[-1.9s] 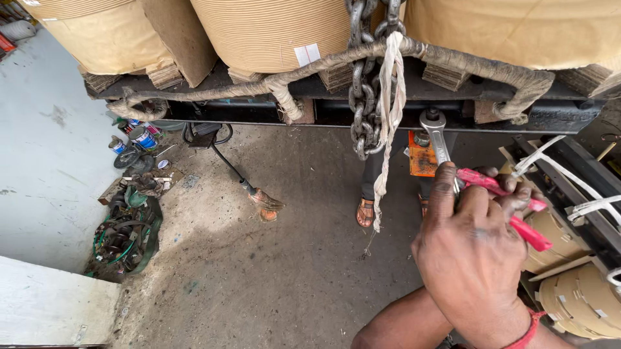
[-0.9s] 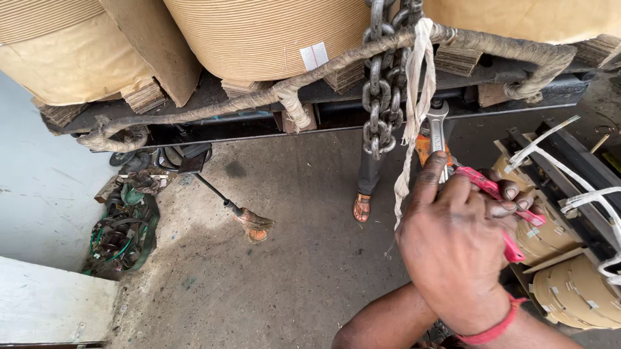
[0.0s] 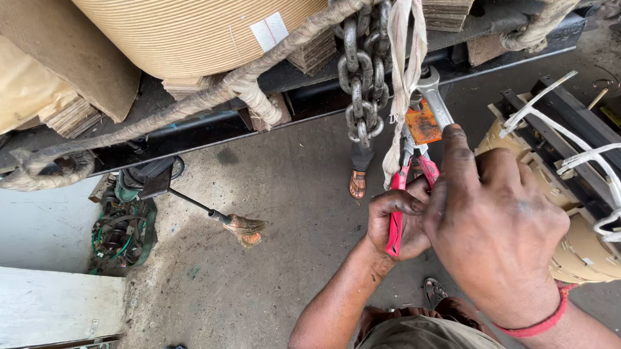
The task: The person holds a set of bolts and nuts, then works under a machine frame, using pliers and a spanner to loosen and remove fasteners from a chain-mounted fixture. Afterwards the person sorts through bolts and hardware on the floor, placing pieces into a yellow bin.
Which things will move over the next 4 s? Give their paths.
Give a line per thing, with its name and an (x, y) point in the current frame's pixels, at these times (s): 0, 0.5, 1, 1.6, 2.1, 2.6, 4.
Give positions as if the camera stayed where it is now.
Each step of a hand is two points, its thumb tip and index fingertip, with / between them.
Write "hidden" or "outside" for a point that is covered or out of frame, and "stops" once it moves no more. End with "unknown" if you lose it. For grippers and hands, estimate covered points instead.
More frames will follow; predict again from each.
red-handled pliers: (410, 182) (422, 182) (402, 177) (441, 174) (445, 183) (456, 162) (385, 179)
silver open-ended spanner: (440, 112) (483, 100) (503, 53) (447, 108) (485, 97) (449, 116) (486, 74)
left hand: (418, 209)/(444, 184) (422, 206)/(445, 191) (396, 200)/(424, 191) (464, 206)/(476, 179) (465, 204)/(467, 184) (518, 193)/(518, 173) (372, 196)/(409, 197)
right hand: (468, 178)/(469, 134) (519, 140)/(516, 118) (536, 91)/(522, 73) (464, 153)/(460, 110) (530, 156)/(527, 133) (467, 174)/(472, 137) (515, 92)/(502, 72)

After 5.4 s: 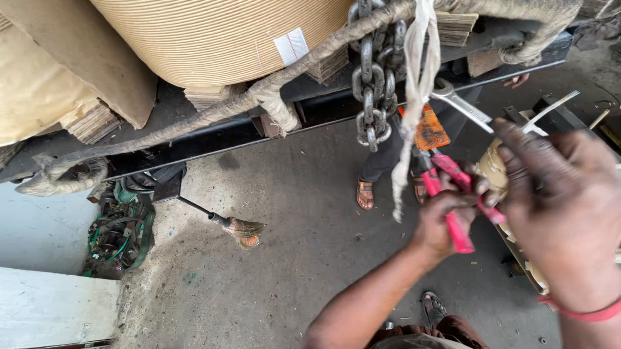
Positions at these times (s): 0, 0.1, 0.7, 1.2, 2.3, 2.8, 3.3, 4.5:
red-handled pliers: (445, 184) (449, 170) (388, 175) (460, 167) (452, 178) (451, 182) (420, 186) (415, 183)
silver open-ended spanner: (472, 112) (456, 117) (492, 78) (460, 123) (448, 110) (477, 108) (465, 103) (526, 91)
left hand: (462, 196)/(470, 176) (473, 184)/(483, 168) (364, 192)/(401, 200) (491, 186)/(496, 165) (463, 198)/(477, 177) (469, 192)/(473, 180) (421, 200)/(441, 186) (416, 202)/(438, 197)
right hand: (519, 171)/(511, 141) (498, 188)/(490, 152) (548, 109)/(532, 90) (497, 184)/(486, 151) (478, 152)/(472, 116) (524, 157)/(518, 131) (505, 141)/(493, 112) (535, 106)/(527, 86)

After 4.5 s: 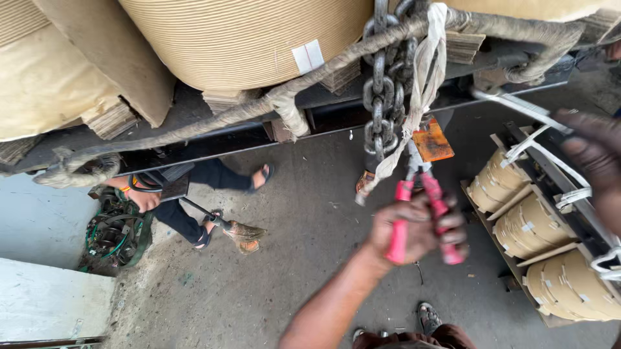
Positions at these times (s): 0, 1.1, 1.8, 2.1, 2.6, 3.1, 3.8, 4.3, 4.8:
red-handled pliers: (418, 194) (439, 198) (428, 192) (430, 189) (447, 186) (477, 176) (397, 190) (420, 198) (421, 193)
silver open-ended spanner: (530, 111) (521, 126) (457, 75) (472, 91) (566, 240) (453, 188) (529, 121) (465, 112) (461, 88)
left hand: (419, 213)/(441, 209) (446, 216)/(464, 205) (427, 209)/(450, 203) (439, 206)/(455, 198) (468, 204)/(472, 185) (480, 236)/(490, 219) (388, 211)/(417, 214) (418, 221)/(440, 213) (420, 212)/(444, 207)
right hand: (538, 126)/(531, 106) (546, 169)/(553, 147) (432, 93)/(460, 92) (448, 124)/(476, 128) (569, 244)/(556, 239) (458, 195)/(428, 205) (529, 126)/(517, 161) (456, 115)/(475, 104) (445, 106)/(463, 90)

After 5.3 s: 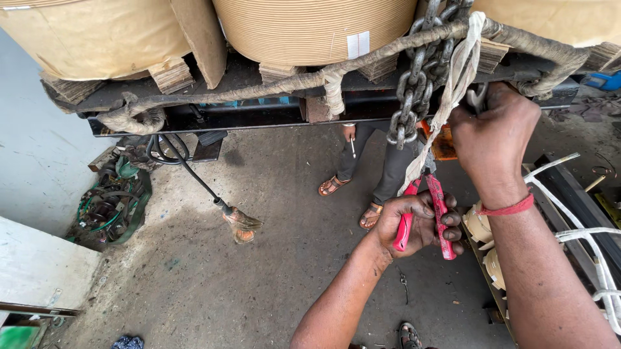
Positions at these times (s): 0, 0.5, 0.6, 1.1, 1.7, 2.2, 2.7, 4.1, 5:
red-handled pliers: (427, 196) (431, 198) (429, 201) (430, 200) (432, 200) (410, 208) (381, 253) outside outside
silver open-ended spanner: (477, 99) (489, 104) (478, 102) (480, 107) (513, 128) (443, 189) (441, 227) outside outside
left hand: (424, 211)/(449, 208) (429, 213)/(454, 211) (428, 214)/(452, 212) (429, 218)/(451, 214) (430, 219)/(453, 214) (414, 220)/(437, 219) (377, 271)/(398, 267) outside outside
right hand: (464, 110)/(471, 112) (461, 106)/(474, 107) (453, 108)/(473, 104) (461, 110)/(473, 106) (493, 122)/(490, 122) (463, 136)/(440, 146) (437, 183)/(423, 187) outside outside

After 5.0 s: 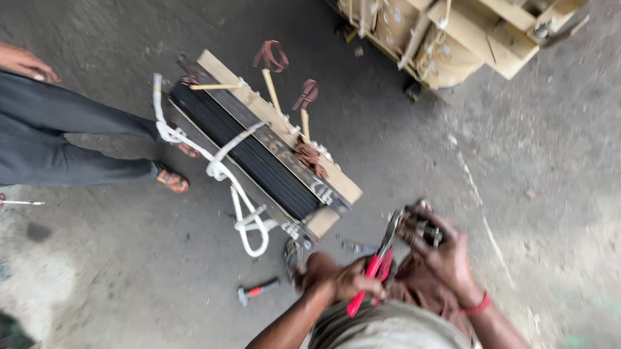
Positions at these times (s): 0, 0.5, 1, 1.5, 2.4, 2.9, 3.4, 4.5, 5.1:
red-handled pliers: (378, 260) (424, 166) (326, 23) outside outside outside outside outside outside
silver open-ended spanner: (429, 232) (469, 122) outside outside hidden hidden hidden hidden hidden
left hand: (380, 293)/(387, 279) (428, 202)/(442, 189) (341, 54)/(339, 44) outside outside outside outside outside outside
right hand: (400, 237)/(407, 217) (448, 131)/(448, 111) outside outside outside outside outside outside outside

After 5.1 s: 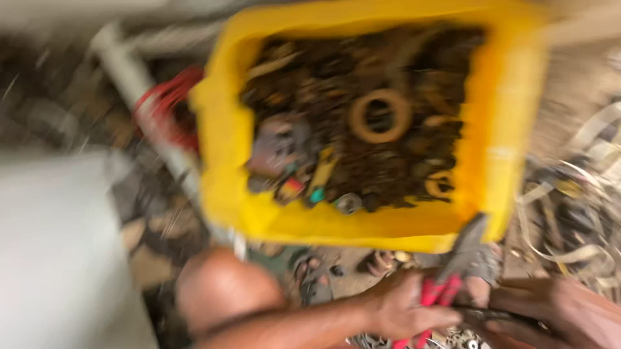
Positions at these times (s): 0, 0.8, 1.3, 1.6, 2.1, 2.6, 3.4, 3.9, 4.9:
red-handled pliers: (447, 276) (459, 224) (457, 233) stops
silver open-ended spanner: hidden (514, 210) (524, 220) (559, 254) (574, 253) (591, 262) (518, 217) (515, 206) (515, 206)
long threaded bolt: hidden hidden hidden (514, 193) (524, 185) (538, 192) (498, 165) (517, 191) (587, 198)
small steel nut: hidden hidden (514, 109) (514, 109) (514, 109) (516, 111) outside outside outside
left hand: (450, 318)/(454, 305) (445, 260)/(428, 229) (511, 134)/(515, 136) (442, 106)/(442, 104) (429, 106)/(428, 98) (456, 115)/(453, 107) (536, 155)/(539, 143) (571, 182)/(579, 176) (575, 179)/(571, 175)
right hand: (487, 315)/(483, 306) (497, 160)/(495, 165) (500, 170)/(489, 173) (524, 204)/(512, 203) (528, 200)/(514, 197) (533, 205)/(519, 200) (488, 179)/(483, 173) (478, 199)/(480, 187) (592, 226)/(604, 211)

